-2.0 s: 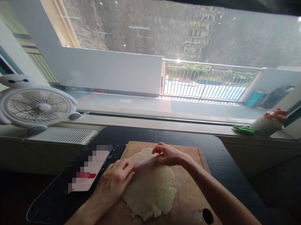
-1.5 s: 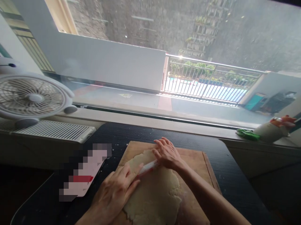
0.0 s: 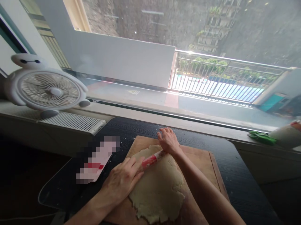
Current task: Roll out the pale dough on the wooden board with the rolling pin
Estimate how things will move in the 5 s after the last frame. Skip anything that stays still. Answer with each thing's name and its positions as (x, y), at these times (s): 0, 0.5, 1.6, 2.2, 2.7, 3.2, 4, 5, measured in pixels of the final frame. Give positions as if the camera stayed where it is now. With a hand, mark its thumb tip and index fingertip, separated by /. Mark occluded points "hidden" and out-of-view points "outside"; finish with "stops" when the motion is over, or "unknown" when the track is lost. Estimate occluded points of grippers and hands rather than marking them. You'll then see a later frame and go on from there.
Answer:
rolling pin with red and white label: (148, 162) (189, 173) (191, 168) (192, 169) (192, 171) (193, 173) (194, 166) (193, 174)
left hand: (141, 174)/(145, 161) (180, 155)/(178, 152) (187, 147)/(185, 142) (189, 151)/(185, 145) (189, 154)/(186, 146) (189, 157)/(186, 148) (189, 148)/(186, 143) (188, 154)/(187, 146)
right hand: (161, 135)/(160, 133) (203, 187)/(198, 179) (205, 190)/(202, 175) (208, 190)/(203, 176) (212, 189)/(206, 175) (214, 190)/(208, 175) (212, 185)/(209, 171) (218, 195)/(211, 181)

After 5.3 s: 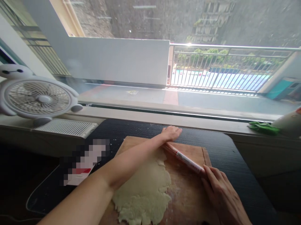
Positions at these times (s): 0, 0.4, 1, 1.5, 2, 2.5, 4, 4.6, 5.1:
rolling pin with red and white label: (183, 158) (180, 168) (188, 157) (188, 157) (188, 159) (187, 158) (172, 159) (172, 162) (173, 167)
left hand: (180, 129)/(179, 131) (170, 138)/(171, 136) (160, 135)/(159, 139) (159, 149)/(156, 148) (158, 155)/(158, 156) (158, 139)/(158, 137) (168, 135)/(167, 130) (171, 144)/(171, 137) (173, 148)/(173, 140)
right hand: (205, 180)/(202, 168) (203, 192)/(197, 181) (209, 183)/(206, 172) (210, 183)/(207, 174) (210, 183)/(208, 174) (208, 184)/(204, 175) (191, 183)/(183, 168) (192, 189)/(187, 172) (193, 196)/(188, 177)

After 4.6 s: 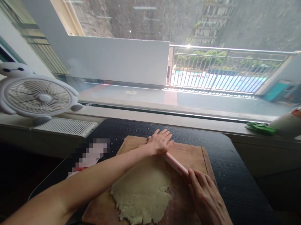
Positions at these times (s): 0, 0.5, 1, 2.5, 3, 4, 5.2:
rolling pin with red and white label: (173, 161) (174, 166) (174, 168) (164, 149) (166, 148) (168, 150) (159, 148)
left hand: (172, 143)/(171, 137) (174, 147)/(174, 140) (177, 153)/(176, 143) (162, 134)/(160, 131) (163, 131)/(161, 127) (166, 135)/(164, 134) (152, 134)/(152, 135)
right hand: (192, 187)/(187, 171) (194, 193)/(189, 176) (193, 198)/(192, 180) (183, 164)/(180, 154) (185, 161)/(182, 153) (187, 164)/(184, 155) (179, 159)/(176, 156)

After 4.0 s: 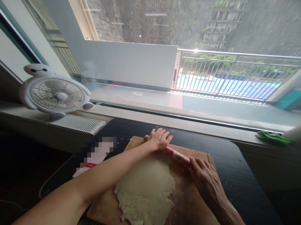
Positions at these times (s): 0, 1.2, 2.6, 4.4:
rolling pin with red and white label: (173, 153) (164, 151) (118, 174) (106, 175)
left hand: (171, 138)/(169, 136) (158, 136)/(157, 137) (103, 194)/(111, 174) (86, 196)/(96, 176)
right hand: (191, 170)/(189, 159) (184, 163)/(181, 160) (125, 146)/(128, 139) (119, 140)/(122, 135)

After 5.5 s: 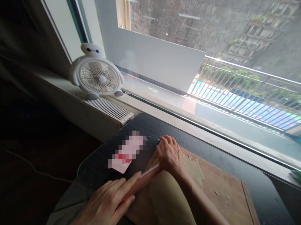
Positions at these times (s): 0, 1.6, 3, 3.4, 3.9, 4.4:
rolling pin with red and white label: (146, 177) (147, 180) (148, 177) (151, 180) (164, 189) (174, 160)
left hand: (132, 196)/(140, 174) (136, 197)/(145, 174) (138, 193)/(148, 175) (139, 205)/(148, 180) (147, 200)/(156, 185) (172, 146)/(170, 143)
right hand: (160, 145)/(160, 138) (159, 143)/(157, 136) (159, 140)/(156, 136) (164, 142)/(161, 139) (177, 158)/(172, 157) (179, 145)/(179, 138)

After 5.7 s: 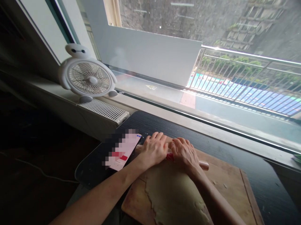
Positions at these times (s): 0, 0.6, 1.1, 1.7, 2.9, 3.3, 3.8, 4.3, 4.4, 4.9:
rolling pin with red and white label: (171, 157) (171, 150) (170, 165) (171, 162) (169, 173) (169, 171) (169, 155) (169, 166) (169, 172) (170, 171)
left hand: (168, 141)/(168, 136) (169, 135)/(168, 130) (165, 154)/(166, 146) (172, 141)/(169, 140) (166, 158)/(165, 149) (167, 155)/(165, 150) (167, 138)/(163, 135) (167, 151)/(164, 146) (167, 159)/(165, 154) (169, 160)/(167, 158)
right hand: (174, 143)/(173, 142) (177, 135)/(177, 132) (176, 165)/(175, 156) (189, 163)/(187, 154) (185, 174)/(185, 166) (187, 167)/(186, 164) (187, 146)/(188, 143) (189, 160)/(189, 156) (190, 169)/(189, 162) (191, 168)/(189, 165)

